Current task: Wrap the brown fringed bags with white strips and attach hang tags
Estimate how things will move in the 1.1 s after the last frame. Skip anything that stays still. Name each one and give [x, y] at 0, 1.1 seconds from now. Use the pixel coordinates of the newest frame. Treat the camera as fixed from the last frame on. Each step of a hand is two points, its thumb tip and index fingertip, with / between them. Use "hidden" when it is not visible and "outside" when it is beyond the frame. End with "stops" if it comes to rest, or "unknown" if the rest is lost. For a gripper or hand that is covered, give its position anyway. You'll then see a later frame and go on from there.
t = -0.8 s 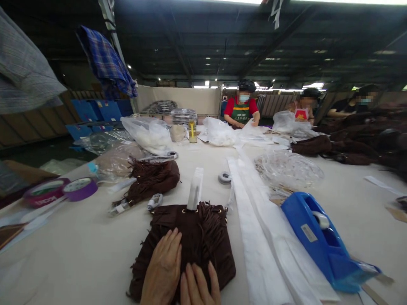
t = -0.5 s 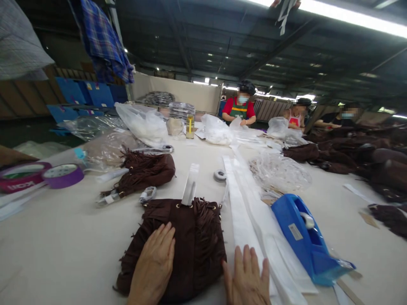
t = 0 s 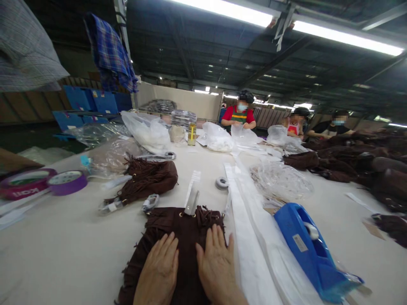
brown fringed bag: [177, 254] [181, 247]
right hand: [203, 245]/[209, 232] [203, 218]/[200, 217]

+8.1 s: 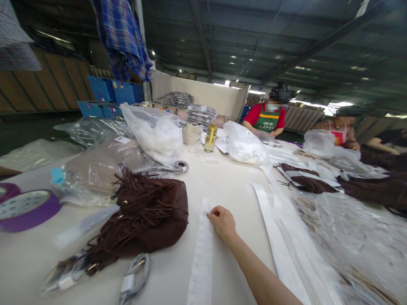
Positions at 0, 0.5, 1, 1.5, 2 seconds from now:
right hand: [210, 215]/[210, 217] [213, 213]/[215, 217] [228, 219]/[232, 213] unknown

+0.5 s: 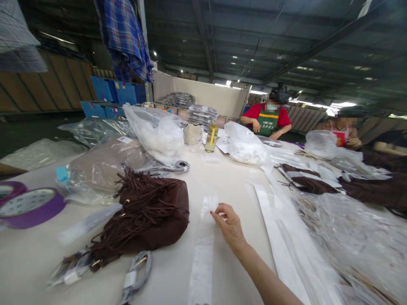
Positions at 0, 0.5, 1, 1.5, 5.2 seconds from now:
right hand: [213, 213]/[216, 217] [228, 218]/[232, 212] unknown

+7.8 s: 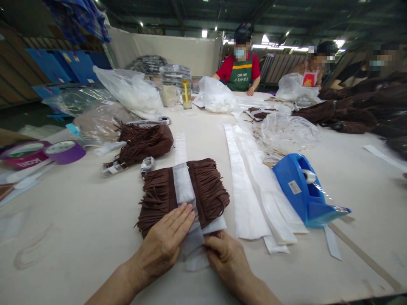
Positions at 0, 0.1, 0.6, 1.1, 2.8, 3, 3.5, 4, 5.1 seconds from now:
translucent white wrapping strip: [187, 202] [186, 201] [185, 199] [185, 196] [183, 198] [182, 197] [183, 192] [184, 190] hidden
left hand: [174, 232]/[197, 215] [174, 233]/[197, 215] [179, 232]/[197, 217] [179, 233]/[197, 220] [186, 235]/[196, 228] [185, 242]/[195, 227] [179, 223]/[175, 206] [190, 227]/[191, 218] unknown
right hand: [212, 252]/[197, 248] [211, 251]/[197, 251] [202, 261]/[193, 265] unknown

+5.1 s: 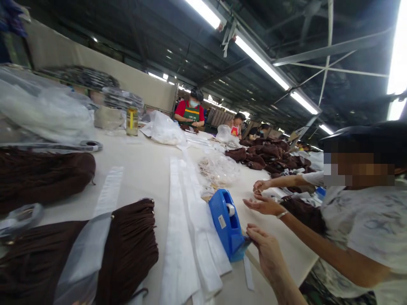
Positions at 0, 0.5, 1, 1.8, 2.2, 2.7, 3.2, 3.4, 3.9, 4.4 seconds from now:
translucent white wrapping strip: hidden hidden [87, 267] [80, 253] [82, 248] [85, 263] [89, 269] [79, 266] [81, 273] [96, 228]
piece of clear tape: [244, 241] hidden hidden [58, 300] [70, 292] [76, 289] [92, 279] [61, 299] hidden hidden

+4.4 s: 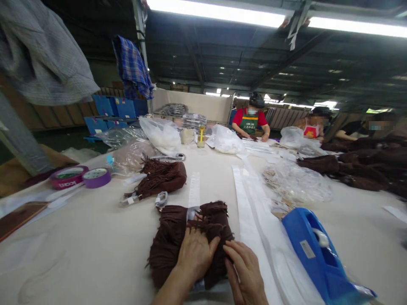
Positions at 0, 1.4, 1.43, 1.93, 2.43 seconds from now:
translucent white wrapping strip: [193, 215] [196, 245] stops
left hand: [215, 241]/[211, 233] [177, 226]/[177, 213] [180, 225]/[178, 211] [202, 236]/[197, 218] [181, 214]/[180, 206]
right hand: [230, 262]/[224, 250] [206, 226]/[214, 213] [206, 226]/[214, 213] [208, 229]/[214, 214] [210, 236]/[216, 220]

